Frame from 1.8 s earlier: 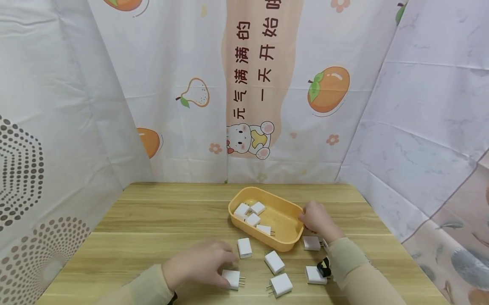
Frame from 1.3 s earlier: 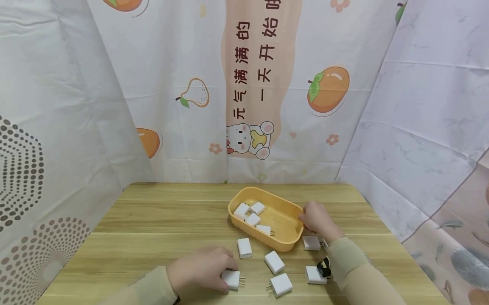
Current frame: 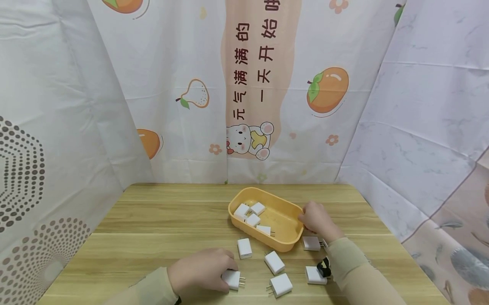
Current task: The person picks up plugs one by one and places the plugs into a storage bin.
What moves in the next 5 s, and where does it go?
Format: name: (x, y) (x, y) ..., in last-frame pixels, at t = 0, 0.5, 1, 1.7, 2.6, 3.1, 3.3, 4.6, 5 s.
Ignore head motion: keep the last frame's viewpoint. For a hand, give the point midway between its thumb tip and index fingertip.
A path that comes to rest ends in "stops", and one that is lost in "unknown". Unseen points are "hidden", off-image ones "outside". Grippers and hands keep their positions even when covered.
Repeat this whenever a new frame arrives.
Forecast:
white plug adapter: (231, 279) (232, 274) (234, 266) (237, 249) (244, 226) (246, 210) (246, 206) (246, 202) (246, 201)
left hand: (234, 286) (235, 280) (239, 270) (244, 254) (251, 230) (253, 213) (253, 209) (251, 206) (250, 206)

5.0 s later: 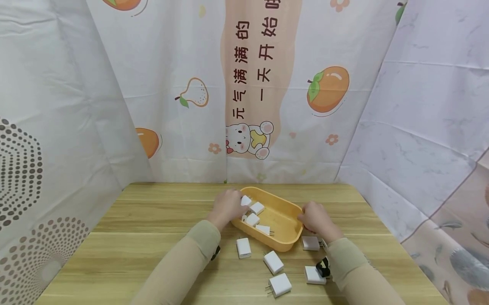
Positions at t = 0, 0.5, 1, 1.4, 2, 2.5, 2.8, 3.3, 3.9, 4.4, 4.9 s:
left hand: (249, 206) (250, 208) (249, 207) (250, 203) (254, 210) (251, 218) (247, 220) (239, 222) (244, 232) (247, 244) (249, 247)

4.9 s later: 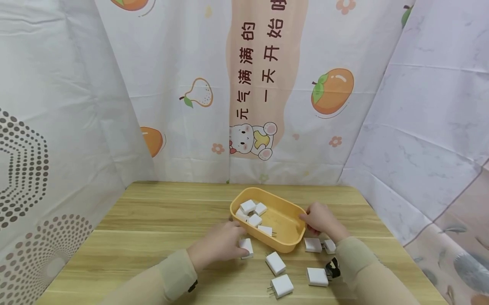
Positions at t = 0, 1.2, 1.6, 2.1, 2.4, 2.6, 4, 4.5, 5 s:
white plug adapter: (247, 247) (248, 248) (248, 247) (244, 245) (240, 240) (239, 237) (259, 215) (261, 215) (259, 219)
left hand: (251, 247) (252, 253) (252, 253) (251, 250) (248, 243) (247, 239) (265, 216) stops

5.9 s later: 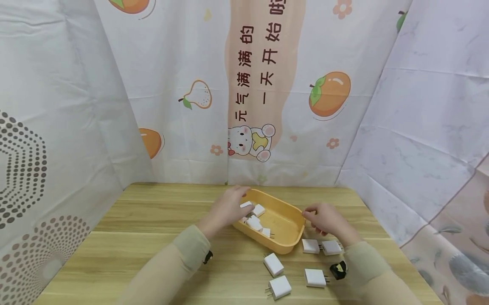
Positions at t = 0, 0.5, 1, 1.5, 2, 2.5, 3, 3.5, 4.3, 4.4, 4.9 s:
left hand: (257, 198) (246, 194) (237, 199) (237, 202) (237, 208) (239, 204) (237, 208) (237, 208) (239, 204) stops
right hand: (307, 216) (314, 207) (324, 209) (329, 212) (329, 213) (332, 215) (332, 226) (326, 239) (315, 253) stops

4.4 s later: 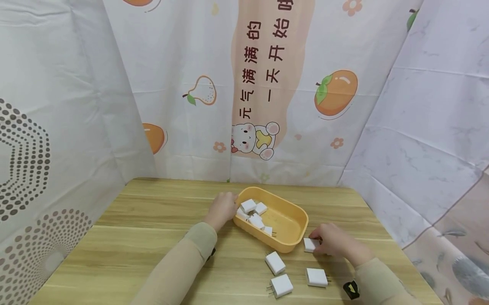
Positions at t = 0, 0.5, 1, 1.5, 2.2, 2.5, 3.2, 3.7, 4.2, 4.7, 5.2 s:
white plug adapter: (311, 245) (311, 245) (311, 246) (313, 242) (321, 235) (320, 234) (308, 219) (293, 214) (278, 212) (275, 214) (273, 217)
right hand: (318, 253) (318, 253) (318, 253) (320, 248) (327, 242) (328, 240) (314, 225) (299, 221) (284, 217) (281, 219) (282, 223)

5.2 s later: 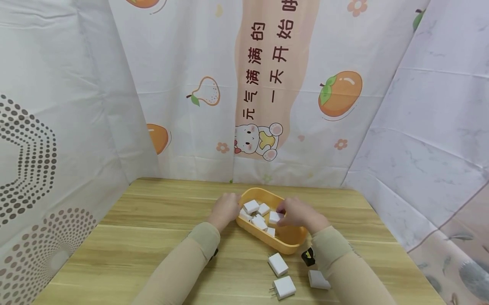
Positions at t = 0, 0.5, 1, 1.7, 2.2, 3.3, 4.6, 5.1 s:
right hand: (285, 225) (286, 224) (286, 223) (296, 215) (312, 215) (336, 225) (340, 253) (340, 252)

